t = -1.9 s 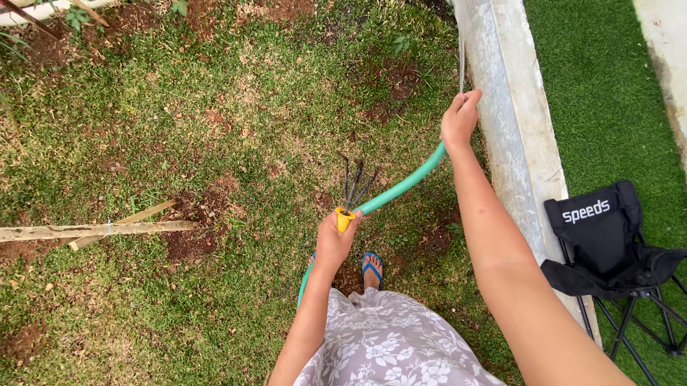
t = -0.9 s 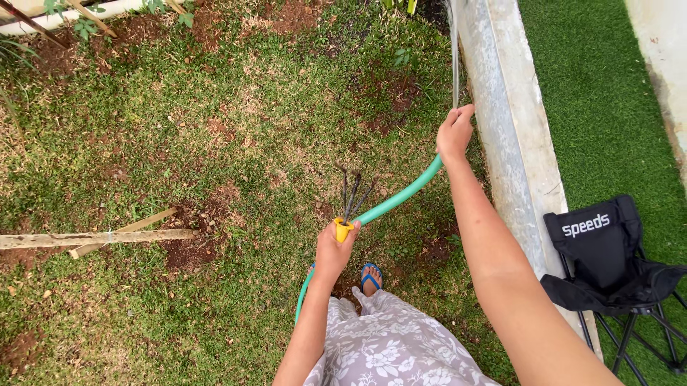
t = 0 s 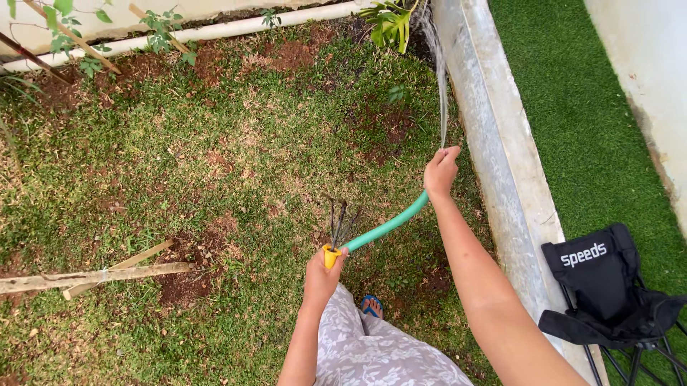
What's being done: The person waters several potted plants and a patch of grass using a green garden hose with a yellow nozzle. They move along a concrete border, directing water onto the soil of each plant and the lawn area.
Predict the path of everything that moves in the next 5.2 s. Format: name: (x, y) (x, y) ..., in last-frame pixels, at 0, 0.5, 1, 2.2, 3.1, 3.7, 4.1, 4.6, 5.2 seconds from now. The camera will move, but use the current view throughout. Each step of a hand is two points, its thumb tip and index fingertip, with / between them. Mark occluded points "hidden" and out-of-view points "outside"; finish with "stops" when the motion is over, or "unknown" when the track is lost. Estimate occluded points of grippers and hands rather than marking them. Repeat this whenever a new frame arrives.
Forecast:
green garden hose: (391, 225) (392, 239) (388, 237) (394, 176) (415, 105) (412, 136) (404, 151) (390, 196) (371, 247)
hand cultivator with yellow handle: (333, 249) (333, 253) (326, 246) (330, 198) (348, 132) (349, 163) (342, 180) (327, 218) (311, 267)
left hand: (346, 251)/(339, 259) (344, 258)/(337, 266) (337, 250)/(331, 257) (342, 200)/(337, 210) (361, 130)/(352, 144) (361, 163)/(353, 176) (354, 180)/(348, 191) (340, 220)/(334, 229) (324, 270)/(318, 279)
right hand: (442, 146)/(445, 151) (451, 173)/(454, 178) (451, 175)/(453, 181) (475, 102)/(476, 107) (509, 16)/(509, 23) (480, 47)/(484, 50) (473, 67)/(475, 71) (445, 131)/(448, 135) (407, 170)/(409, 175)

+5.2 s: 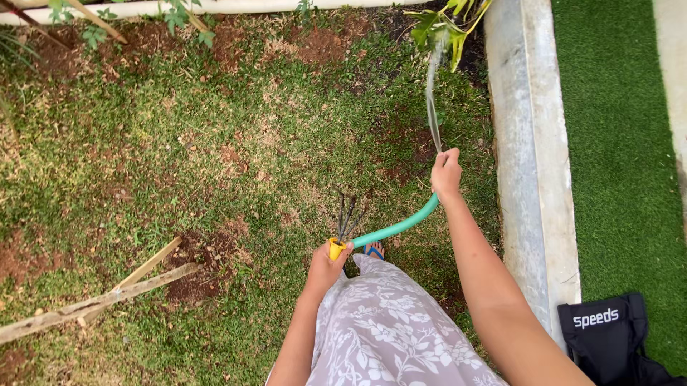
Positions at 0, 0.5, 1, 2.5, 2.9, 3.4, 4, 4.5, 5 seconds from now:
green garden hose: (399, 227) (379, 242) (375, 244) (373, 247) (372, 252) (371, 257) (373, 264) (368, 259) (367, 257)
hand cultivator with yellow handle: (338, 241) (318, 266) (319, 274) (318, 280) (317, 285) (316, 291) (316, 301) stops
left hand: (351, 246)/(344, 254) (332, 270)/(326, 279) (331, 276)/(327, 285) (331, 282)/(329, 288) (330, 288)/(329, 289) (329, 293)/(328, 297) (331, 301)/(329, 309) stops
right hand: (441, 152)/(443, 158) (400, 159)/(404, 163) (397, 159)/(400, 164) (396, 165)/(399, 170) (393, 171)/(397, 176) (396, 174)/(400, 178) (375, 179)/(380, 183) (366, 171)/(371, 173) (367, 167)/(372, 170)

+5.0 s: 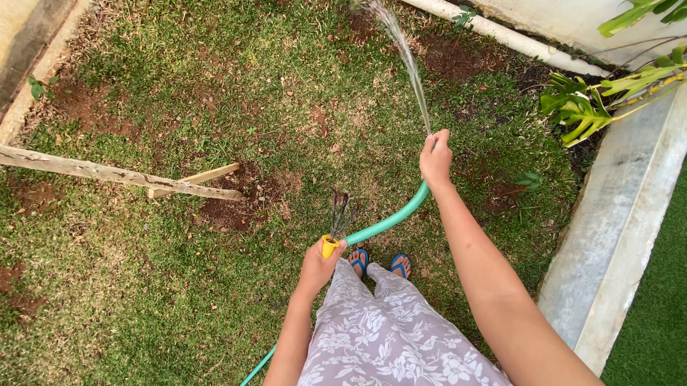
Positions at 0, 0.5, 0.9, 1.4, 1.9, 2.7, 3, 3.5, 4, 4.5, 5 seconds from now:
green garden hose: (394, 219) (387, 212) (382, 199) (387, 178) (389, 132) (364, 83) (354, 68) (343, 33) (335, 8) (331, 5) (328, 4)
hand cultivator with yellow handle: (331, 239) (323, 228) (318, 215) (325, 196) (327, 151) (300, 88) (293, 75) (286, 52) (281, 36) stops
left hand: (344, 243)/(339, 251) (335, 232)/(331, 239) (331, 219)/(326, 226) (338, 199)/(332, 209) (341, 153)/(337, 166) (312, 88)/(308, 98) (306, 79)/(301, 90) (298, 52)/(296, 62) (293, 32)/(292, 44) stops
right hand: (430, 135)/(433, 140) (427, 132)/(430, 137) (423, 118)/(427, 123) (423, 93)/(426, 98) (424, 56)/(428, 59) (405, 27)/(407, 32) (390, 10)/(394, 14) outside outside outside outside

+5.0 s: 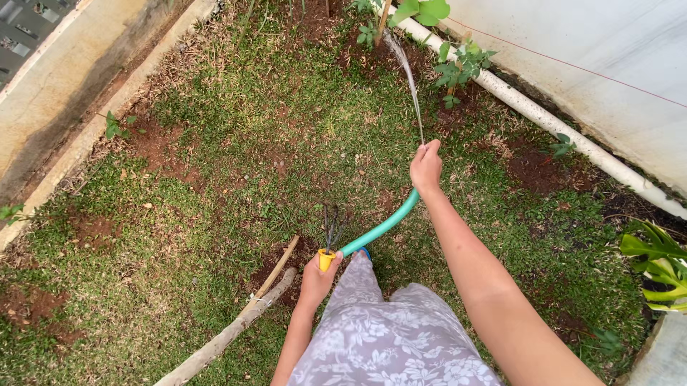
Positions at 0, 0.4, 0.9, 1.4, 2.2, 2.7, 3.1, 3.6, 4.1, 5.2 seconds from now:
green garden hose: (386, 225) (384, 227) (382, 225) (380, 223) (374, 215) (373, 209) (376, 208) (377, 207) (381, 207) (382, 201)
right hand: (423, 145)/(425, 149) (415, 147)/(419, 151) (414, 146)/(417, 150) (415, 143)/(418, 148) (396, 126)/(400, 129) (386, 118)/(391, 120) (385, 118)/(389, 122) (384, 115)/(388, 119) (387, 117)/(391, 121) (391, 110)/(396, 114)

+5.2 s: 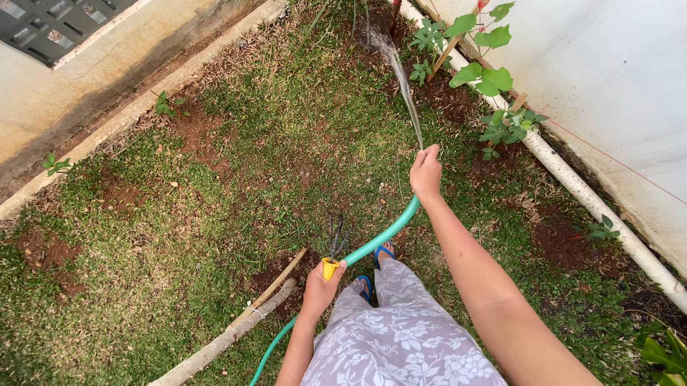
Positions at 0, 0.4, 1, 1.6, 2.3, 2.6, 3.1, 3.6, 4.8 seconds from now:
green garden hose: (390, 233) (388, 231) (382, 226) (382, 224) (380, 220) (381, 220) (380, 218) (400, 211) (409, 237)
hand cultivator with yellow handle: (331, 261) (329, 260) (327, 259) (330, 260) (329, 260) (329, 260) (329, 258) (345, 248) (349, 264)
left hand: (344, 263)/(341, 270) (344, 263)/(339, 270) (340, 261)/(339, 270) (342, 262)/(340, 269) (341, 261)/(337, 270) (342, 261)/(338, 272) (342, 259)/(339, 270) (358, 249)/(353, 260) (362, 268)/(358, 274)
right hand: (421, 150)/(424, 155) (421, 149)/(424, 153) (410, 135)/(413, 140) (410, 131)/(413, 135) (408, 129)/(411, 134) (408, 128)/(411, 133) (408, 123)/(411, 128) (458, 121)/(460, 126) (444, 151)/(447, 157)

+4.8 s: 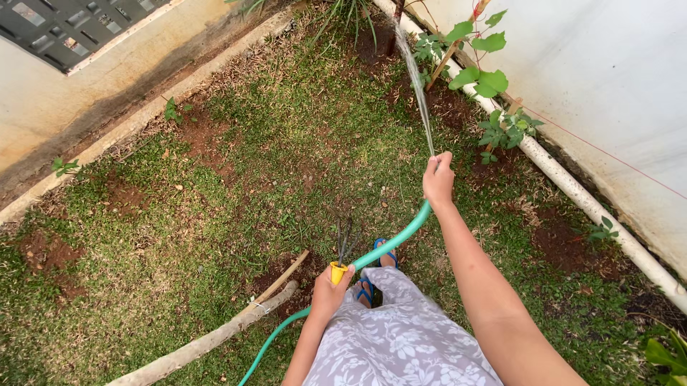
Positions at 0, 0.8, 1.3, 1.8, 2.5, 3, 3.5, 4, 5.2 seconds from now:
green garden hose: (398, 239) (415, 263) (421, 286) (414, 303) (356, 329) (284, 367) (169, 372) (128, 334) (44, 273)
hand cultivator with yellow handle: (339, 265) (352, 280) (357, 296) (348, 314) (292, 355) outside outside (52, 385) outside
left hand: (352, 268)/(348, 275) (365, 285)/(360, 292) (370, 304)/(361, 310) (361, 322)/(355, 327) (307, 360)/(299, 368) outside outside (67, 382)/outside outside
right hand: (432, 157)/(436, 162) (466, 193)/(469, 197) (458, 210)/(460, 215) (441, 221)/(444, 226) (372, 235)/(377, 239) (294, 276)/(304, 281) (196, 271)/(204, 273) (172, 238)/(178, 243) (111, 204)/(116, 209)

